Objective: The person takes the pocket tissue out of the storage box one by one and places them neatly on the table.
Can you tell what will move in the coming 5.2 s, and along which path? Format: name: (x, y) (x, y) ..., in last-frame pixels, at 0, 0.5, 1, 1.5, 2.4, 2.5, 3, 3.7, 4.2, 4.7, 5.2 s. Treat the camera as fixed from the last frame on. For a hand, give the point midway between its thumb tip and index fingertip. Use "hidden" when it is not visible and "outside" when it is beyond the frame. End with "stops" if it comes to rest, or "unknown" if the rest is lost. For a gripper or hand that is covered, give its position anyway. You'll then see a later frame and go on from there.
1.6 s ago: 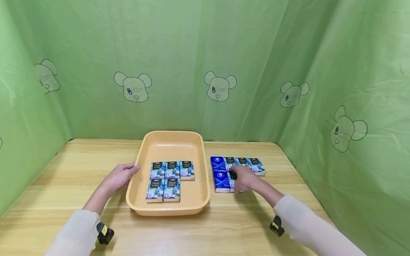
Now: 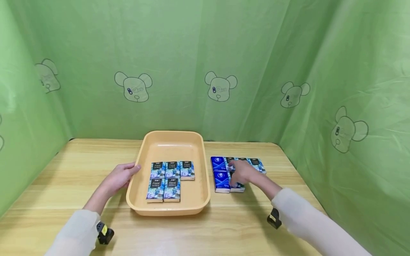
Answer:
right hand: (238, 174) (230, 166) (215, 162) (198, 170) (179, 186) (179, 187) (183, 190) stops

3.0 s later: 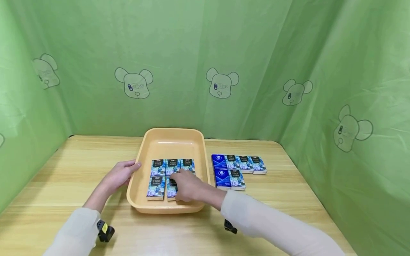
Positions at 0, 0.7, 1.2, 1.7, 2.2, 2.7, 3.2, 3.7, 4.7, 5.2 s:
blue floral tissue pack with black label: (174, 188) (177, 190) (177, 191) (177, 191) (178, 190) (177, 191) (179, 188) (185, 172) (219, 162) (233, 167)
right hand: (183, 187) (187, 189) (185, 188) (186, 188) (186, 189) (187, 188) (189, 186) (195, 171) (228, 161) (242, 167)

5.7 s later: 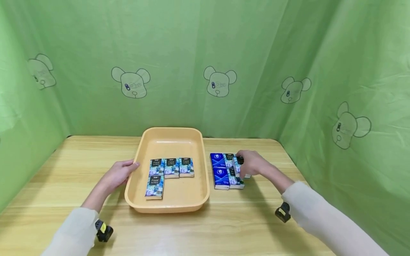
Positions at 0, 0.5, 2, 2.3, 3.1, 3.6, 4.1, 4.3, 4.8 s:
blue floral tissue pack with black label: (240, 167) (249, 170) (249, 177) stops
right hand: (248, 165) (257, 169) (256, 176) (256, 177) (255, 177) (254, 177) (244, 166) (240, 162) (220, 156)

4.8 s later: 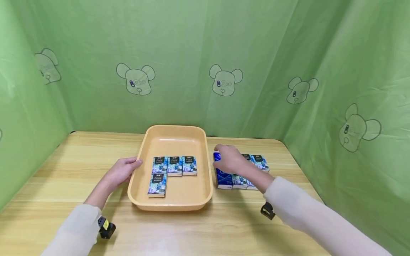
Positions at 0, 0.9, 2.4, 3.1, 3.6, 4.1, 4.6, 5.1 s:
blue floral tissue pack with black label: (158, 185) (158, 185) (157, 185) (166, 188) (166, 188) stops
right hand: (224, 156) (182, 168) (166, 184) (175, 186) stops

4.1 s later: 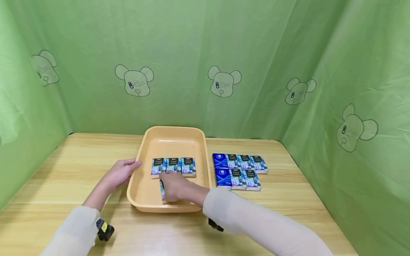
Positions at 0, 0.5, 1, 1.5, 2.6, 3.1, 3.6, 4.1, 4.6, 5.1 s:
blue floral tissue pack with black label: (166, 191) (166, 191) (167, 192) (172, 187) (204, 161) (226, 159) (240, 164) (255, 169) (264, 174) (265, 177)
right hand: (175, 187) (176, 188) (175, 187) (181, 184) (212, 160) (234, 158) (248, 163) (263, 167) (272, 171) (275, 174)

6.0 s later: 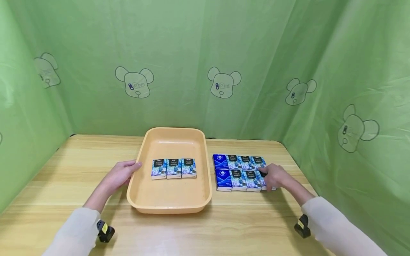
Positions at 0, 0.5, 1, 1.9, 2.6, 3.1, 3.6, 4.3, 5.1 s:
right hand: (273, 178) (273, 178) (273, 178) (273, 177) (272, 176) (262, 164) (249, 160) (225, 154) (204, 154)

